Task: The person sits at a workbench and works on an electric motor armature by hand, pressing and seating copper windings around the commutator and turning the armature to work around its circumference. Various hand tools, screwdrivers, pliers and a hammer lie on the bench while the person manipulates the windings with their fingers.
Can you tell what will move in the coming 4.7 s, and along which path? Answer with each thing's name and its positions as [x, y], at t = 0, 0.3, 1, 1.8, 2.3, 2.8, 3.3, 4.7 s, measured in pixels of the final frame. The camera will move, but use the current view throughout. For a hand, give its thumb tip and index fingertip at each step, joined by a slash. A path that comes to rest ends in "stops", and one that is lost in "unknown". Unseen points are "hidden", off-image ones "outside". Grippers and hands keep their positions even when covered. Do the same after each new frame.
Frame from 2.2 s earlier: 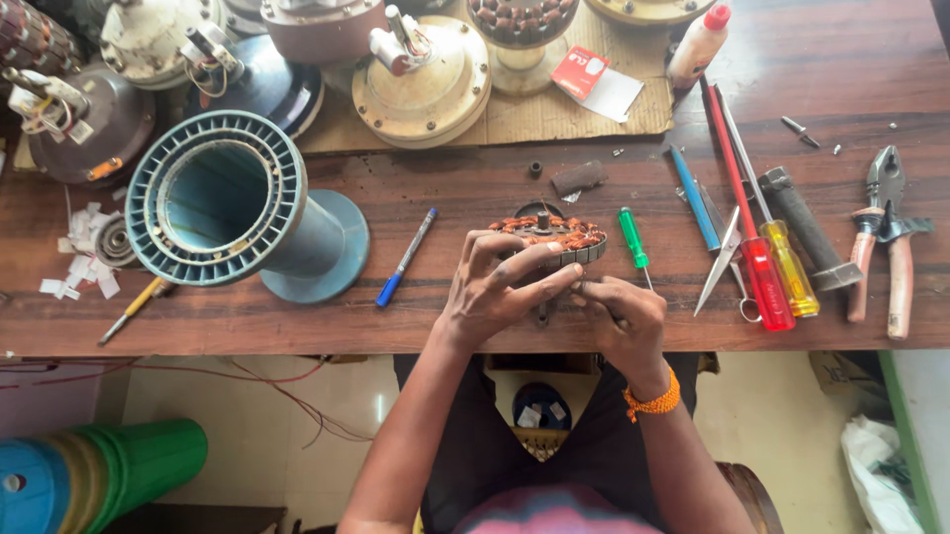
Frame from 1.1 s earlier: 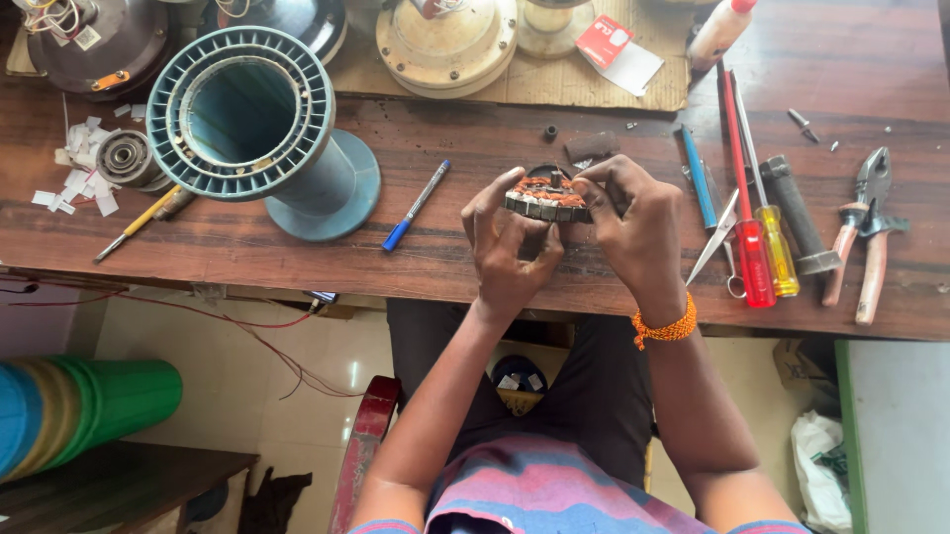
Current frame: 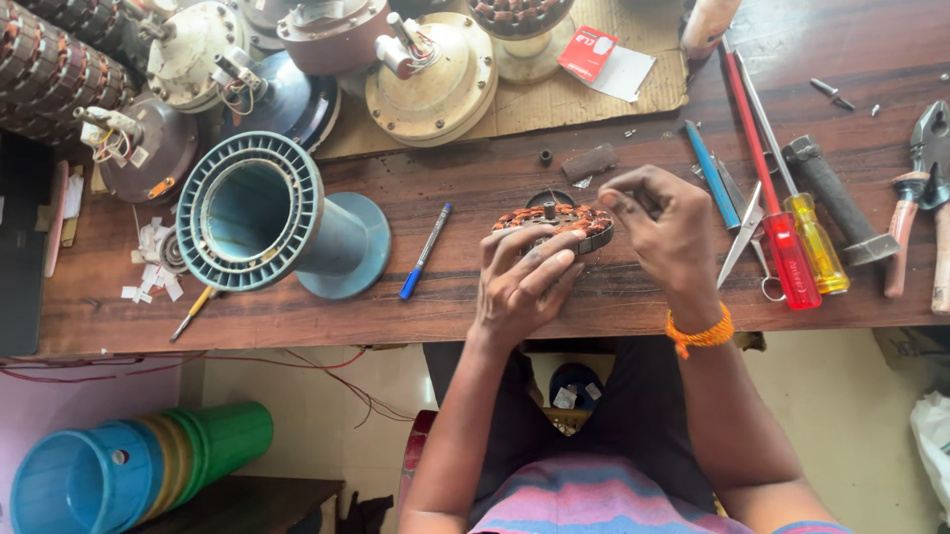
left hand: [577, 266]/[567, 256] [573, 261]/[548, 224] [558, 268]/[574, 225] [567, 264]/[550, 270] [559, 261]/[545, 263] [561, 255]/[549, 255] [567, 260]/[544, 212] [555, 255]/[544, 259]
right hand: [603, 193]/[606, 188] [603, 263]/[606, 256] [576, 287]/[584, 280] [585, 295]/[593, 287] [569, 231]/[573, 224] [575, 199]/[578, 193] [589, 206]/[597, 204] [577, 276]/[585, 275]

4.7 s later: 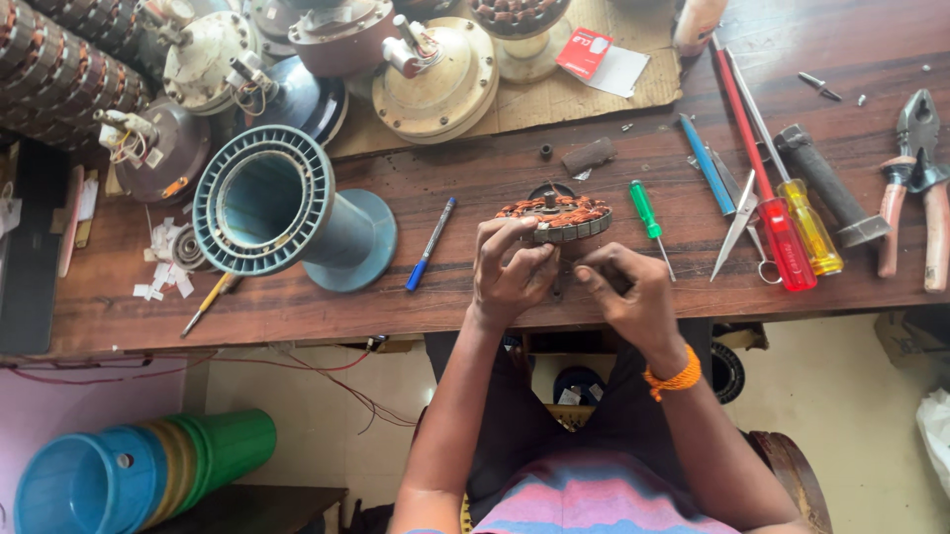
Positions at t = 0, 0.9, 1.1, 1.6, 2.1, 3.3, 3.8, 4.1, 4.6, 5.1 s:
left hand: [557, 246]/[546, 250] [579, 239]/[558, 227] [576, 240]/[555, 230] [581, 246]/[571, 246] [565, 242]/[551, 247] [580, 252]/[535, 203] [572, 244]/[558, 206] [580, 254]/[590, 244] [569, 245]/[557, 246] [567, 242]/[552, 249]
right hand: [579, 267]/[586, 266] [603, 217]/[611, 214] [593, 244]/[601, 245] [591, 264]/[597, 262] [566, 214]/[576, 205] [601, 196]/[608, 191] [596, 248]/[598, 243] [595, 256]/[591, 251] [599, 249]/[603, 243] [576, 191]/[581, 185]

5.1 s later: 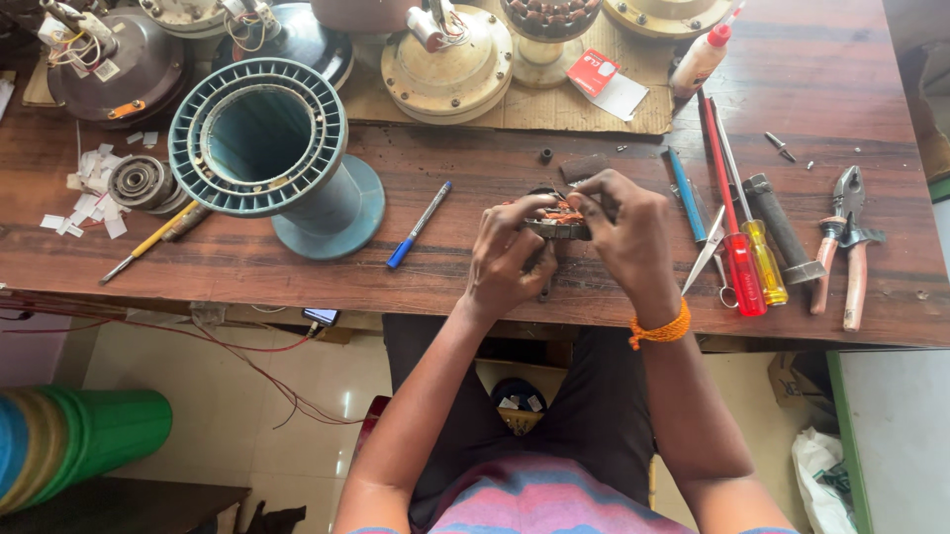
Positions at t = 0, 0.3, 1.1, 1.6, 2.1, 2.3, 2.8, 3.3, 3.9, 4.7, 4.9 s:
left hand: [551, 246]/[537, 250] [566, 245]/[546, 241] [561, 253]/[561, 254] [550, 248]/[537, 247] [572, 248]/[549, 241] [563, 245]/[543, 244] [561, 253]/[566, 254] [581, 254]/[566, 246] [573, 250]/[557, 244] [561, 262]/[582, 257] [562, 260]/[575, 257]
right hand: [570, 197]/[575, 193] [597, 236]/[603, 232] [577, 267]/[583, 266] [562, 221]/[566, 211] [600, 227]/[605, 225] [588, 254]/[592, 252] [579, 270]/[585, 271] [594, 267]/[597, 261] [584, 201]/[591, 196] [577, 264]/[583, 264] [574, 271]/[581, 273]

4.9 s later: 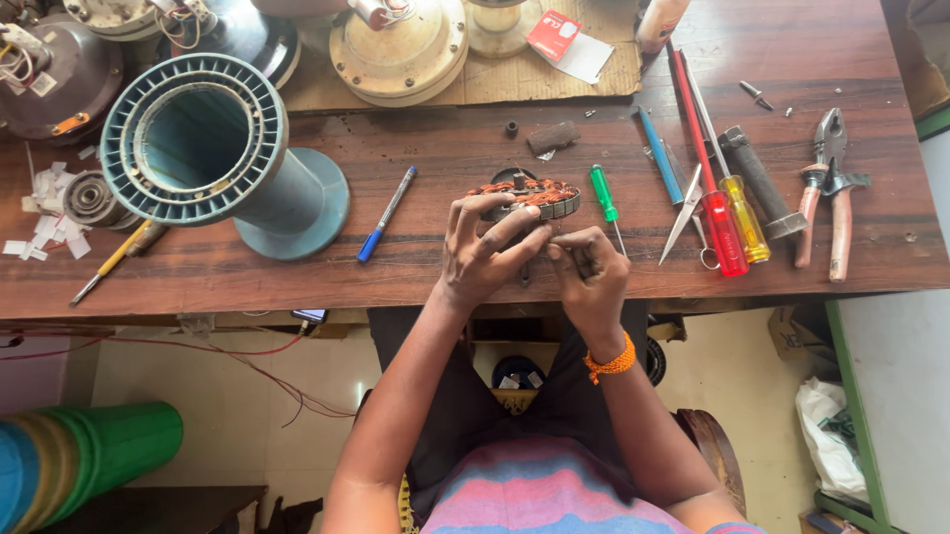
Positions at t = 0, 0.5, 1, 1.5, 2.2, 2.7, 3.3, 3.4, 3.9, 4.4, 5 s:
left hand: [537, 235]/[548, 230] [524, 224]/[509, 228] [565, 245]/[523, 215] [565, 216]/[543, 196] [562, 223]/[560, 195] [543, 227]/[550, 211] [533, 228]/[519, 234] [535, 228]/[519, 233] [534, 223]/[520, 230] [546, 228]/[530, 233] [533, 225]/[522, 234]
right hand: [552, 245]/[559, 246] [542, 209]/[550, 203] [551, 208]/[557, 203] [550, 196]/[554, 189] [588, 190]/[593, 185] [556, 239]/[561, 239] [558, 231]/[562, 224] [544, 214]/[551, 207] [554, 172]/[557, 170] [561, 234]/[566, 230] [555, 252]/[561, 243]

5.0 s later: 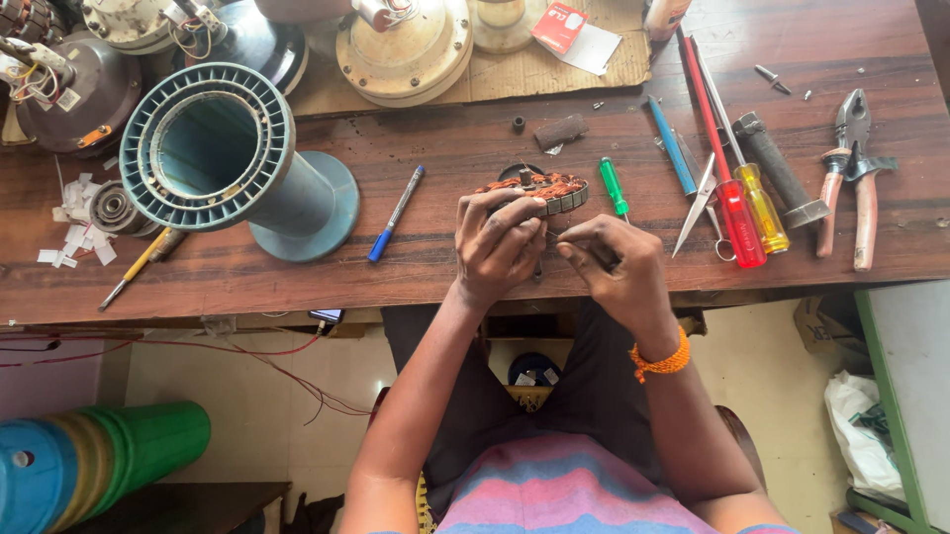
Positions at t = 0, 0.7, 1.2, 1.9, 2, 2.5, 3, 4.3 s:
left hand: [542, 220]/[532, 230] [547, 220]/[534, 223] [556, 218]/[532, 221] [547, 219]/[532, 224] [541, 218]/[529, 222] [550, 217]/[536, 219] [565, 214]/[540, 214] [546, 215]/[533, 218]
right hand: [565, 246]/[571, 238] [554, 172]/[555, 167] [583, 218]/[587, 215] [565, 241]/[571, 239] [565, 235]/[569, 229] [559, 174]/[562, 170] [585, 217]/[589, 214] [552, 176]/[553, 168]

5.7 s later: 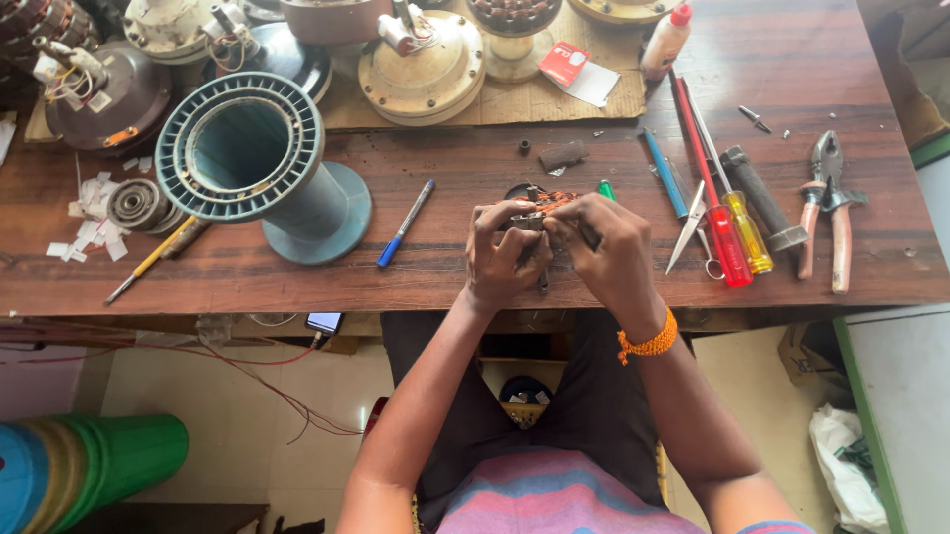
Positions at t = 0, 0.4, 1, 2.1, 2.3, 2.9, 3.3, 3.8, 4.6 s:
left hand: [544, 233]/[532, 237] [549, 236]/[537, 239] [563, 236]/[547, 228] [546, 235]/[532, 240] [548, 235]/[535, 239] [546, 234]/[537, 239] [564, 232]/[552, 218] [564, 245]/[569, 235] [551, 241]/[541, 242]
right hand: [551, 219]/[559, 210] [552, 203]/[557, 195] [580, 202]/[588, 201] [564, 255]/[571, 250] [554, 224]/[563, 219] [556, 190]/[562, 186] [583, 206]/[590, 203] [565, 251]/[572, 250] [551, 216]/[559, 209]

